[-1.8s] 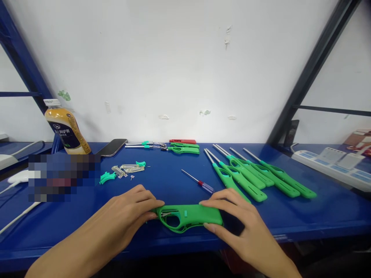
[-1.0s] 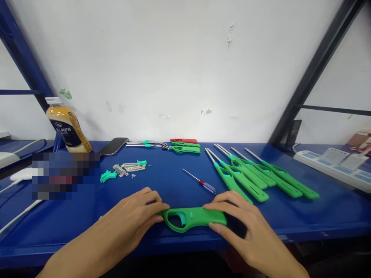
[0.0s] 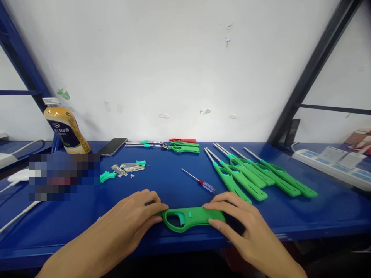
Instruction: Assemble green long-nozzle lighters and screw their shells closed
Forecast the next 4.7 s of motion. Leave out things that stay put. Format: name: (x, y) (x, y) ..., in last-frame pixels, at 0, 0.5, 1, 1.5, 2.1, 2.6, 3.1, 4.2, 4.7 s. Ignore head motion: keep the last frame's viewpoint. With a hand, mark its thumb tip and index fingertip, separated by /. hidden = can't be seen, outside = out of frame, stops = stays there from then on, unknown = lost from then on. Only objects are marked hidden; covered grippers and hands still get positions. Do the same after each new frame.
green long-nozzle lighter: (179, 218) (179, 218) (178, 218) (178, 218) (178, 219) (178, 219) (178, 219) (176, 212) (176, 205)
right hand: (210, 218)/(201, 210) (209, 221)/(201, 211) (209, 222)/(201, 211) (208, 222)/(202, 211) (208, 222)/(203, 217) (210, 222)/(203, 216) (210, 224)/(201, 213) (197, 215)/(193, 211) (195, 221)/(189, 202)

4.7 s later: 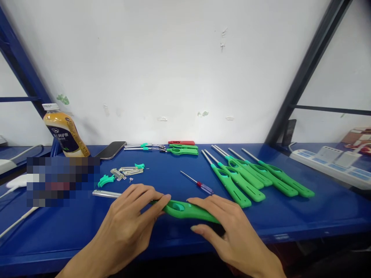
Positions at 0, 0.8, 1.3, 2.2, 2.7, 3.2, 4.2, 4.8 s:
green long-nozzle lighter: (174, 208) (177, 206) (176, 211) (175, 208) (169, 213) (166, 214) stops
left hand: (159, 203)/(172, 200) (156, 200)/(167, 192) (156, 206)/(164, 204) (159, 205)/(167, 200) (151, 206)/(159, 207) unknown
right hand: (193, 223)/(187, 204) (204, 213)/(195, 197) (204, 219)/(194, 200) (201, 217)/(192, 208) (196, 217)/(190, 208) (201, 205)/(200, 219) (210, 197)/(199, 191) (209, 198)/(199, 192)

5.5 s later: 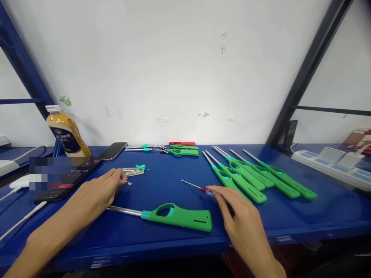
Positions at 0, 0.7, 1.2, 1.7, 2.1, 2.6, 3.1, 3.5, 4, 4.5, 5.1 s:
small screwdriver with purple and red handle: (203, 189) (208, 196) (207, 210) (208, 212) (208, 211) (211, 209) (213, 210) (238, 204) (228, 194) (219, 190) (218, 190)
tiny metal screw: (126, 178) (158, 190) (167, 197) (167, 201) (167, 201) (170, 204) (172, 211) (197, 211) (209, 214) hidden hidden
left hand: (122, 180)/(121, 187) (158, 187)/(154, 198) (167, 193)/(166, 199) (169, 192)/(168, 202) (169, 192)/(167, 204) (172, 198)/(171, 210) (169, 209)/(172, 218) (190, 209)/(197, 216) (205, 211)/(210, 219) (204, 212)/(211, 219) (204, 222)/(212, 217)
right hand: (218, 195)/(207, 188) (220, 201)/(211, 197) (220, 215)/(213, 208) (220, 215)/(214, 209) (218, 213)/(214, 207) (221, 210)/(217, 205) (223, 208)/(220, 199) (245, 201)/(267, 194) (226, 185)/(224, 169) (214, 183)/(208, 171) (211, 181)/(208, 172)

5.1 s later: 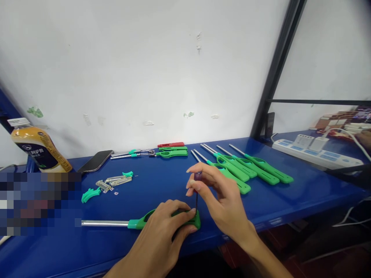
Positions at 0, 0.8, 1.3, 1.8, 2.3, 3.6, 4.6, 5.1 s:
green long-nozzle lighter: (149, 221) (145, 222) (136, 226) stops
small screwdriver with purple and red handle: (197, 190) (193, 193) (184, 194) stops
left hand: (192, 222)/(199, 216) (183, 222)/(195, 213) (176, 222)/(189, 211) stops
right hand: (192, 182)/(187, 173) (198, 187)/(183, 178) (175, 195)/(170, 174) (181, 188)/(174, 173) (185, 184)/(180, 172) (184, 186)/(178, 175) (189, 184)/(180, 170) (190, 186)/(177, 172)

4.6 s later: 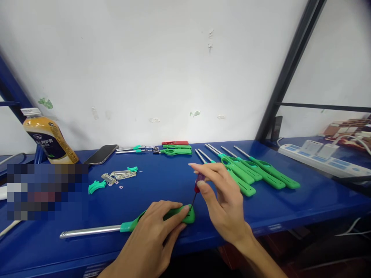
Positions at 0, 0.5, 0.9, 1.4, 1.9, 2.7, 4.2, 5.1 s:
green long-nozzle lighter: (140, 222) (141, 221) (141, 221) (141, 221) (141, 222) (141, 221) (140, 221) (169, 190)
small screwdriver with purple and red handle: (197, 189) (196, 189) (197, 191) (198, 193) (197, 190) (196, 190) (188, 190) (188, 191)
left hand: (179, 220)/(194, 210) (179, 221)/(194, 209) (179, 220)/(194, 208) (180, 221)/(194, 208) (179, 219)/(194, 208) (179, 221)/(194, 210) (177, 223)/(188, 205) (180, 242)/(203, 234)
right hand: (198, 182)/(190, 167) (198, 184)/(187, 169) (195, 185)/(188, 172) (192, 187)/(188, 178) (193, 185)/(189, 171) (193, 186)/(186, 174) (191, 189)/(187, 192) (190, 219)/(176, 193)

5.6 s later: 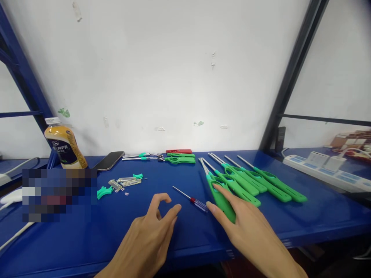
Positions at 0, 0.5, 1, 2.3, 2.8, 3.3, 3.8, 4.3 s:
green long-nozzle lighter: (214, 188) (211, 184) (211, 187) (209, 195) stops
green lighter shell half, ribbed inner side showing: (180, 161) (180, 161) (180, 161) (177, 161) (169, 169) (161, 209) stops
green lighter shell half, smooth cover: (180, 159) (180, 159) (180, 159) (177, 159) (168, 166) (158, 187) (184, 170) (185, 170)
left hand: (167, 216)/(181, 206) (156, 219)/(181, 209) (144, 223)/(166, 222) (150, 238)/(156, 244) (151, 260)/(150, 257) (112, 207)/(128, 205) (146, 160)/(146, 153) (145, 160)/(145, 153)
right hand: (210, 202)/(212, 184) (209, 198)/(213, 189) (215, 199)/(222, 186) (184, 166)/(181, 160) (178, 174)/(177, 169) (164, 194)/(165, 184) (186, 172)/(185, 165) (181, 206)/(175, 199)

